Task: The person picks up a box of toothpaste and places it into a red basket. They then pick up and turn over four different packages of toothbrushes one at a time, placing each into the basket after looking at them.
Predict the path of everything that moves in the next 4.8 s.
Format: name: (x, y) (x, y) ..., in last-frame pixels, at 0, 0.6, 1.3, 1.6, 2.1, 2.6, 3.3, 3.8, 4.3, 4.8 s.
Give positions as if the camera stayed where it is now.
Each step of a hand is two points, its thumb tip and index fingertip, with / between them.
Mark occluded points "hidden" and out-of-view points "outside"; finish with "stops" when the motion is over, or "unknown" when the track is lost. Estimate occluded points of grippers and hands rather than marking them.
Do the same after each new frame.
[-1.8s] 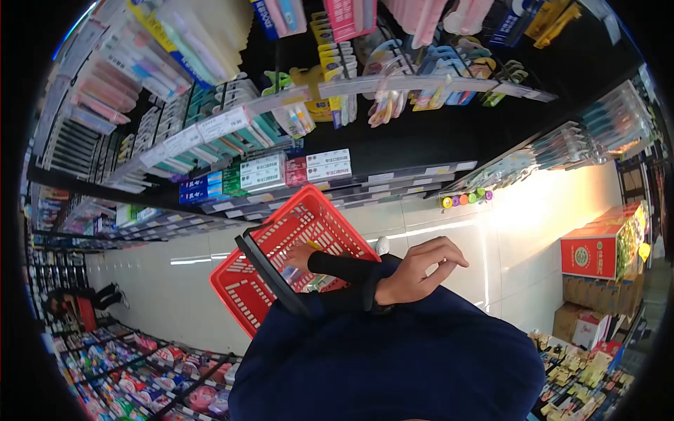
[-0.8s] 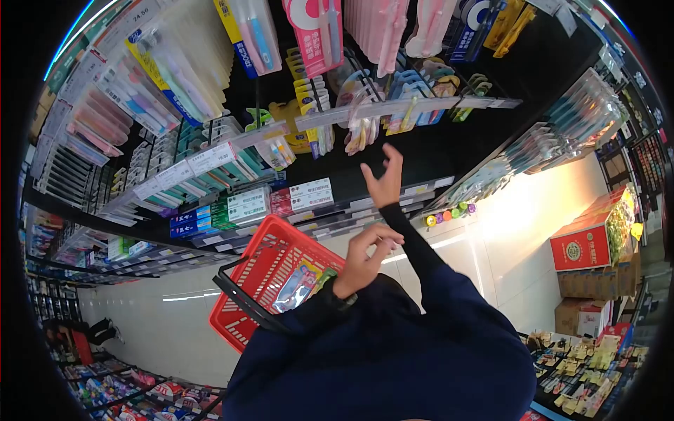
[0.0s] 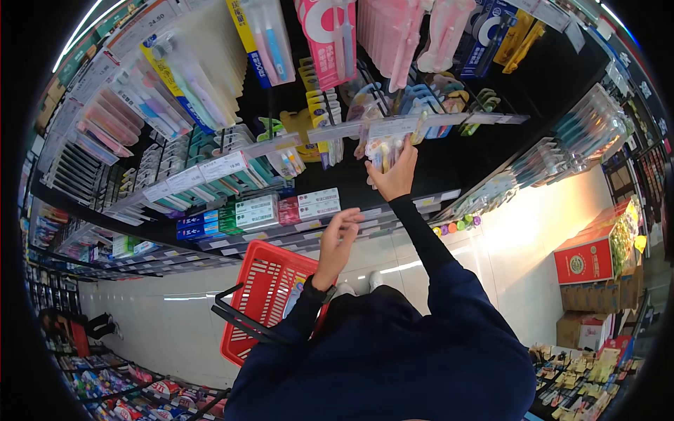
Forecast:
red shopping basket: (272, 300) (275, 293) (273, 297) (270, 301) (270, 307) (279, 307) (303, 294) (323, 304) (328, 304) (323, 300)
purple kids' toothbrush twin pack: (385, 147) (382, 198) (374, 208) (364, 210) (359, 210) (362, 204) (387, 187) (397, 193) (411, 199) (409, 199)
left hand: (355, 226)/(358, 212) (376, 242)/(375, 225) (363, 236)/(366, 228) (359, 242)/(355, 227) (362, 255)/(349, 226) (364, 244)/(350, 217) (389, 234)/(370, 200) (395, 234)/(374, 200) (403, 237)/(387, 202) (400, 232)/(387, 201)
right hand: (371, 163)/(408, 136) (366, 217)/(392, 192) (390, 242)/(390, 225) (378, 247)/(378, 227) (381, 243)/(379, 227) (384, 249)/(383, 228) (403, 228)/(399, 209) (415, 229)/(406, 215) (424, 227)/(416, 214) (426, 224)/(415, 213)

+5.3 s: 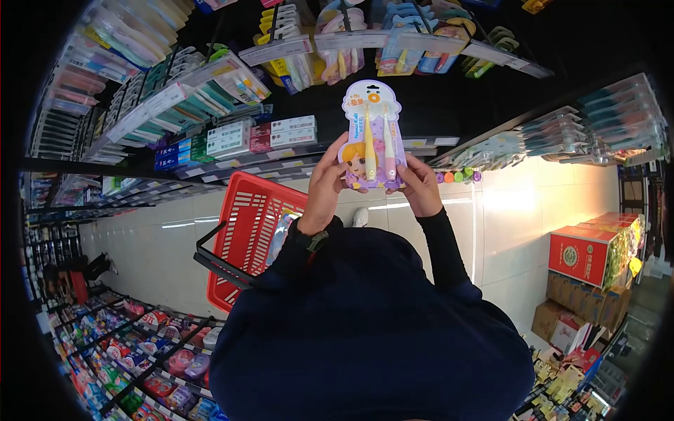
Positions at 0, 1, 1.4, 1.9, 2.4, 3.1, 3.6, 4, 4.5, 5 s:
purple kids' toothbrush twin pack: (372, 136) (372, 128) (374, 127) (368, 133) (369, 135) (368, 144) (363, 142) (362, 142) (361, 142) (356, 136)
left hand: (345, 163)/(350, 135) (343, 163)/(349, 134) (345, 166)/(352, 140) (336, 160)/(350, 150) (335, 159)/(351, 154) (343, 154)/(361, 149) (335, 152)/(353, 148) (334, 153)/(347, 153) (337, 156)/(346, 152) (369, 172)/(348, 144)
right hand: (401, 168)/(391, 153) (409, 156)/(392, 151) (408, 161)/(396, 153) (404, 169)/(394, 161) (402, 173)/(392, 165) (394, 170)/(383, 167) (389, 170)/(378, 168) (388, 169)/(377, 168) (387, 171)/(377, 170) (381, 171)/(375, 168)

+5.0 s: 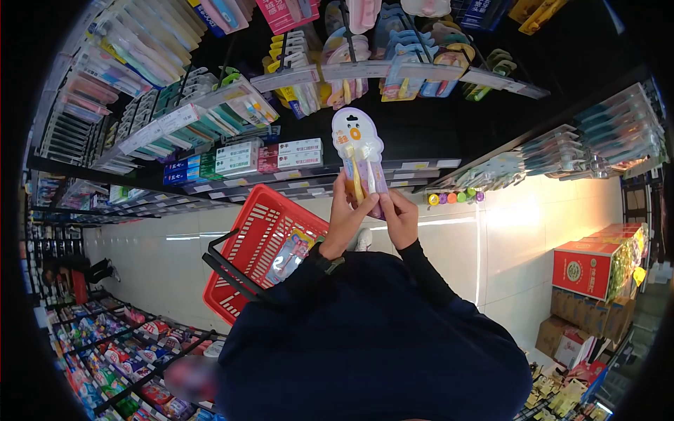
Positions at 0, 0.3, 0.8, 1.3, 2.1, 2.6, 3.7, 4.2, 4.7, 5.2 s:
purple kids' toothbrush twin pack: (360, 162) (363, 165) (362, 169) (362, 171) (378, 171) (383, 164) (360, 184) stops
left hand: (372, 196)/(352, 168) (375, 197)/(354, 167) (377, 200)/(355, 170) (379, 201)/(359, 169) (358, 199)/(367, 181) (359, 193)/(352, 169) (324, 170)/(367, 163) (325, 168)/(369, 162) stops
right hand: (383, 196)/(377, 192) (388, 199)/(376, 200) (385, 204)/(374, 196) (381, 211)/(373, 194) (399, 188)/(380, 183) (411, 189)/(395, 184) (401, 197)/(373, 193) stops

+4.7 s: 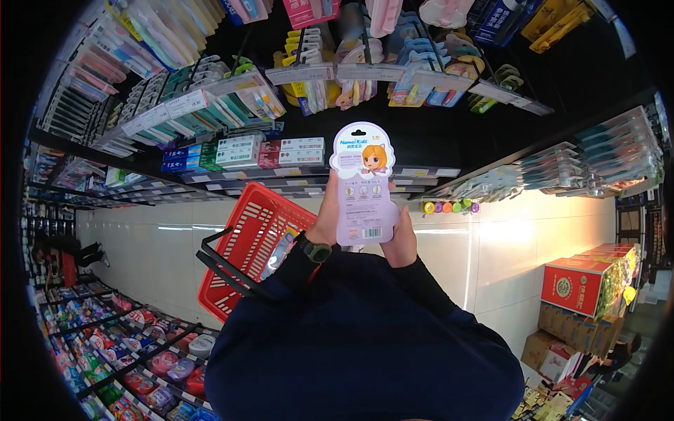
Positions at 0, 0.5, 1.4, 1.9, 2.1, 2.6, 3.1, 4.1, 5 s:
purple kids' toothbrush twin pack: (364, 183) (365, 183) (374, 167) (374, 168) (378, 172) (374, 172) (374, 178) (381, 186) (380, 187)
left hand: (331, 166)/(376, 165) (335, 164)/(378, 165) (342, 170)/(365, 166) (346, 175)/(367, 172) (346, 179)/(366, 177) (347, 174)/(371, 171) (345, 174)/(374, 171) (352, 179)/(383, 177) (352, 180)/(382, 180)
right hand: (402, 205)/(376, 198) (402, 202)/(374, 196) (411, 190)/(385, 180) (411, 191)/(387, 179) unknown

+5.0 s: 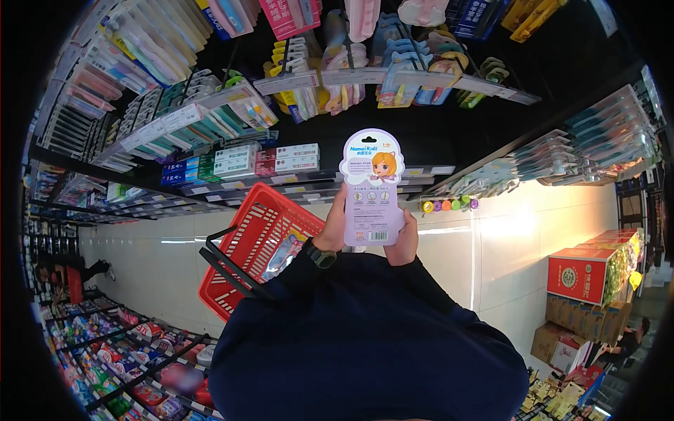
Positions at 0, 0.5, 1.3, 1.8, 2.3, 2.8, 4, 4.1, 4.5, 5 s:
red shopping basket: (260, 250) (258, 254) (259, 256) (258, 258) (259, 253) (257, 252) (266, 255) (264, 257) (261, 253) (224, 250)
purple kids' toothbrush twin pack: (372, 187) (367, 197) (364, 196) (353, 209) (362, 194) (366, 178) (275, 256) (272, 258) (166, 252) (166, 252)
left hand: (343, 182)/(373, 180) (341, 184)/(372, 181) (339, 184)/(369, 180) (350, 183)/(379, 177) (361, 184)/(371, 182) (359, 185)/(369, 184) (431, 242)/(439, 233) (425, 239)/(434, 231) (424, 241)/(433, 237) (343, 202)/(352, 198)
right hand: (406, 209)/(384, 198) (404, 209)/(382, 198) (402, 207)/(380, 198) (391, 204)/(368, 198) (401, 192)/(392, 185) (397, 187)/(395, 178) (286, 244)/(274, 237) (282, 247)/(271, 241) (280, 248)/(269, 242) (315, 148)/(319, 143)

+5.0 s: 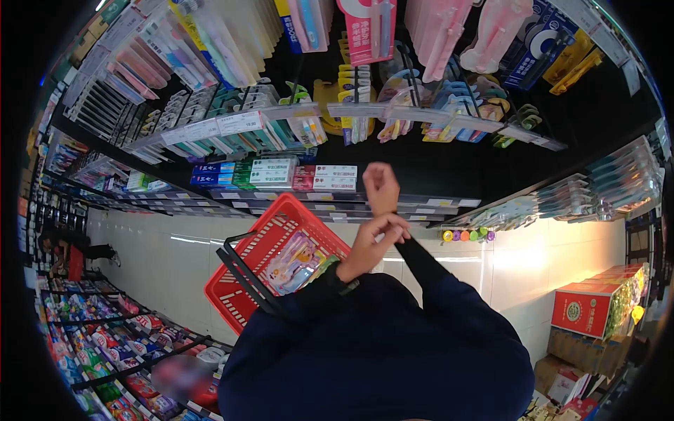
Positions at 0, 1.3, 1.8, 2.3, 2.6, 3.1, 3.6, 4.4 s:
red shopping basket: (276, 263) (226, 258) (222, 259) (219, 267) (219, 268) (221, 262) stops
yellow and blue toothbrush twin pack: (356, 123) (328, 190) (318, 205) (317, 206) (320, 205) (324, 206) (326, 203) (320, 200)
left hand: (400, 229)/(407, 227) (302, 202)/(305, 189) (307, 207)/(314, 207) (299, 209)/(308, 210) (300, 211)/(309, 211) (305, 208)/(313, 213) unknown
right hand: (367, 173)/(371, 169) (312, 200)/(340, 186) (311, 226)/(336, 202) (334, 225)/(333, 226) (335, 226)/(334, 227) (340, 224)/(339, 226) (339, 222)/(339, 223) (334, 219)/(333, 219)

